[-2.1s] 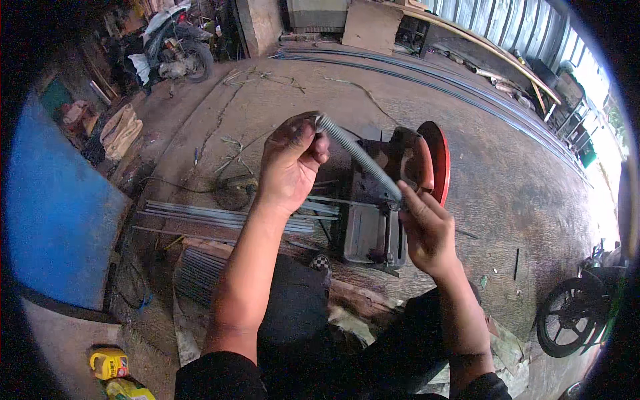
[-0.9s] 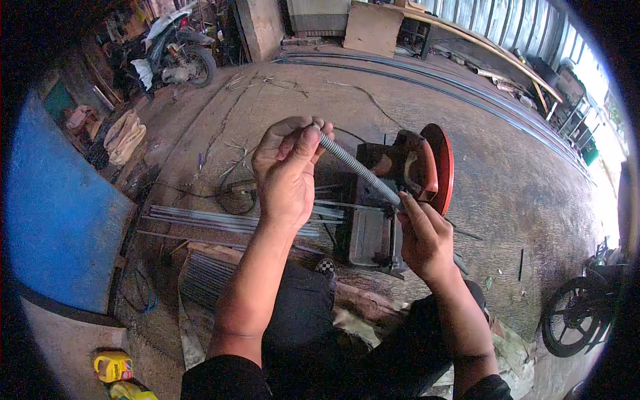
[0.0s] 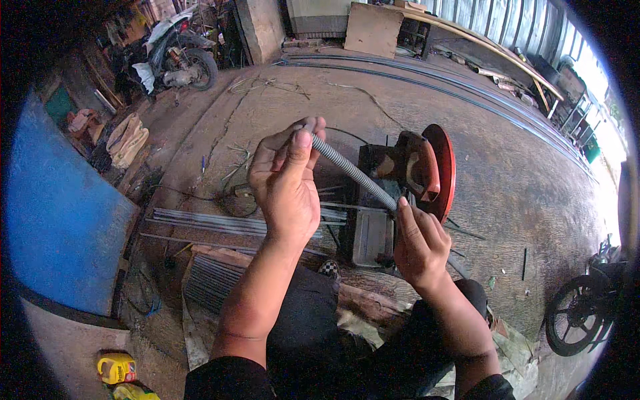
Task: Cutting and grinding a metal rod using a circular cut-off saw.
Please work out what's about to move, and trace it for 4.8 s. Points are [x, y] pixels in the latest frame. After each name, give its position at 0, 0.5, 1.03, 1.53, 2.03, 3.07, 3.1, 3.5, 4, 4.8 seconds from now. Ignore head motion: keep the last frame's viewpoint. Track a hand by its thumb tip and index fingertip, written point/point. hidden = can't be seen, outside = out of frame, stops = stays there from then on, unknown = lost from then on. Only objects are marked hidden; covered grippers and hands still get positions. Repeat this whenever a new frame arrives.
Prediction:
short threaded metal rod: [360, 178] [363, 175] [356, 185] [355, 186] [352, 184] [356, 189] [355, 189] [353, 190] [356, 188] [360, 190]
small hex nut: [308, 134] [314, 131] [313, 134] [313, 136] [312, 136] [316, 137] [316, 138] [312, 144] [317, 140] [324, 142]
left hand: [299, 137]/[299, 127] [306, 136]/[305, 129] [296, 140]/[307, 129] [293, 137]/[312, 122] [288, 139]/[300, 121] [302, 141]/[287, 100] [305, 141]/[287, 100] [300, 143]/[284, 102] [306, 149]/[289, 103] [315, 146]/[300, 102]
right hand: [405, 232]/[404, 199] [403, 229]/[401, 197] [392, 234]/[388, 203] [386, 236]/[382, 207] [386, 236]/[382, 207] [383, 233]/[381, 208] stops

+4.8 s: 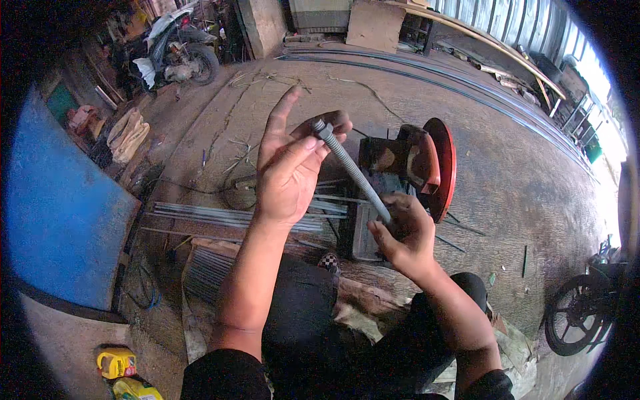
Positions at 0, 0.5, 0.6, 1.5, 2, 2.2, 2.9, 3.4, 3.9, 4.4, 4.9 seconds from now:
short threaded metal rod: [359, 179] [356, 182] [355, 183] [363, 213] [363, 215] [362, 211] [362, 218] [353, 212] [318, 183] [201, 232] hidden
small hex nut: [323, 130] [325, 135] [323, 137] [356, 169] [354, 168] [349, 165] [355, 171] [342, 167] hidden hidden hidden
left hand: [314, 134]/[300, 91] [317, 139]/[303, 94] [323, 140]/[304, 94] [369, 174]/[330, 127] [366, 173]/[329, 129] [364, 171]/[325, 130] [367, 178]/[333, 135] [357, 171]/[322, 135] [285, 158]/[289, 159] [231, 241]/[233, 248] [247, 285]/[249, 295]
right hand: [379, 220]/[384, 201] [380, 226]/[371, 220] [380, 223]/[370, 216] [371, 247]/[365, 231] [373, 249]/[364, 234] [366, 245]/[360, 233] [369, 249]/[362, 236] [359, 244]/[362, 234] [329, 205]/[329, 196] [204, 233]/[204, 222] [240, 283]/[238, 279]

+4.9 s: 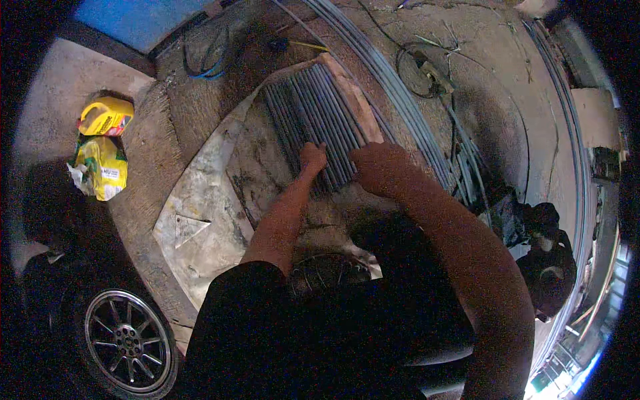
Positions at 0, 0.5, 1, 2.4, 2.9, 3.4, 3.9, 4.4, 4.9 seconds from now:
long threaded metal rod: hidden hidden hidden [466, 184] [464, 183] [462, 182] [470, 189] [470, 198] [479, 249]
short threaded metal rod: [488, 312] [488, 312] [488, 312] [488, 312] [488, 312] [488, 312] [488, 312] [488, 312] [485, 299]
left hand: [325, 144]/[315, 153] [324, 146]/[311, 146] [353, 143]/[347, 137] [453, 137]/[455, 129] [452, 135]/[453, 125] [451, 134]/[452, 125] [464, 162]/[467, 156] [461, 168]/[466, 161] [481, 186]/[483, 177]
right hand: [362, 174]/[360, 162] [373, 174]/[368, 160] [392, 142]/[389, 127] [427, 291]/[425, 292] [423, 277]/[414, 272] [432, 276]/[426, 274] [431, 284]/[430, 285] [459, 326]/[458, 324] [478, 295]/[479, 293]

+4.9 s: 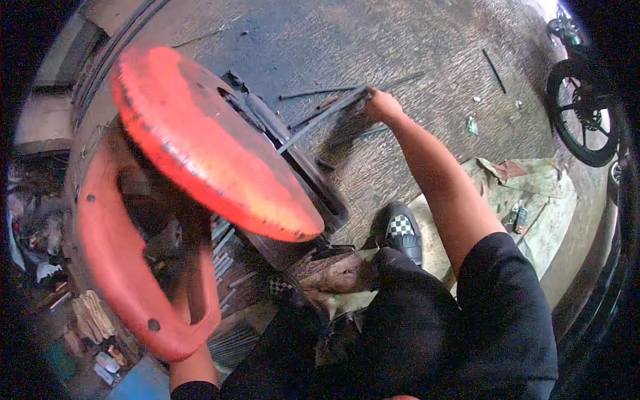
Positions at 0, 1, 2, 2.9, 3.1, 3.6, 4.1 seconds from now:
long threaded metal rod: [298, 135] [288, 142] stops
short threaded metal rod: [372, 90] [363, 104] [343, 106] stops
left hand: [207, 213]/[200, 208] [209, 221]/[203, 216] [212, 225]/[206, 220] [210, 229]/[205, 224] [210, 229]/[205, 225] [208, 232]/[204, 228] [207, 235]/[204, 232]
right hand: [370, 102]/[369, 95] [370, 95]/[370, 97] [344, 97]/[346, 100] [339, 100]/[342, 104] [338, 97]/[337, 100] [334, 110]/[335, 106] [340, 93]/[340, 97]

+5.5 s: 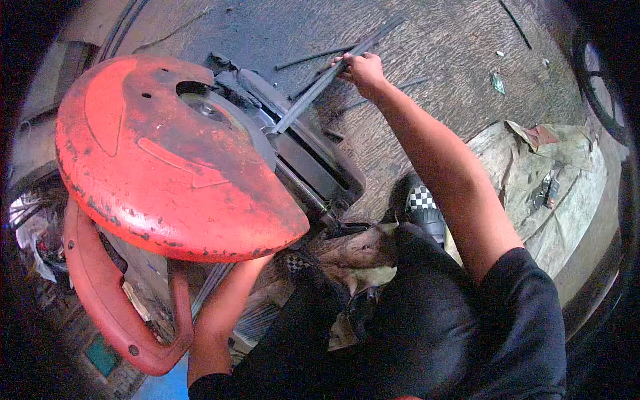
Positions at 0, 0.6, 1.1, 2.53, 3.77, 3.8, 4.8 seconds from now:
red circular cut-off saw: [178, 185] [178, 185] [178, 181] [258, 170] [256, 169] [255, 169] [248, 175]
long threaded metal rod: [287, 119] [288, 118] [292, 114] [306, 105] [301, 105] [301, 105] [309, 118]
left hand: [273, 207]/[271, 203] [297, 248]/[302, 237] [79, 332]/[66, 312] [342, 284]/[341, 273] [343, 281]/[342, 273] stops
right hand: [344, 53]/[343, 58] [346, 49]/[345, 54] [345, 52]/[343, 57] [340, 54]/[340, 58] [345, 57]/[344, 59] [345, 55]/[344, 58] [360, 61]/[357, 59]

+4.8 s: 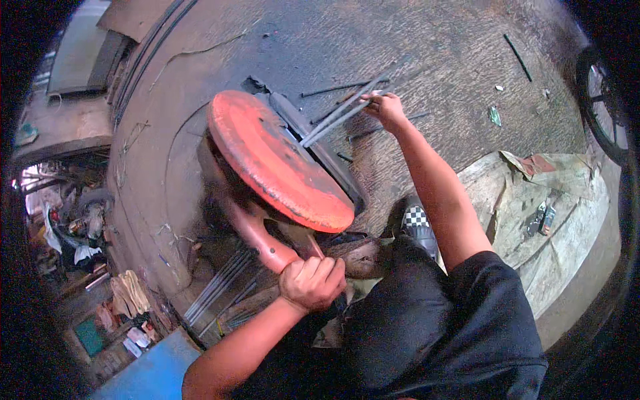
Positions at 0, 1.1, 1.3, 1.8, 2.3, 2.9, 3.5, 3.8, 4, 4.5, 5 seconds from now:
red circular cut-off saw: [275, 175] [263, 195] [264, 193] [263, 198] [261, 200] [252, 215] [256, 204] [245, 204] [228, 207] [223, 207] [214, 235]
short threaded metal rod: [360, 106] [421, 93] stops
left hand: [340, 271]/[337, 263] [354, 253]/[345, 251] [357, 254]/[347, 250] [354, 256]/[343, 256] [348, 255]/[338, 258] [320, 247]/[283, 242] [318, 239]/[257, 235] [295, 235]/[232, 221] [254, 223]/[199, 201] [222, 209]/[190, 196] [210, 229]/[188, 219]
right hand: [374, 95]/[371, 93] [365, 236]/[364, 236] [358, 230]/[354, 227] [351, 214]/[357, 204] [340, 235]/[354, 214] [324, 216]/[328, 198] [340, 218]/[340, 215] [340, 204]/[338, 206] [342, 212]/[344, 213] [355, 227]/[358, 226] [354, 225]/[358, 212]

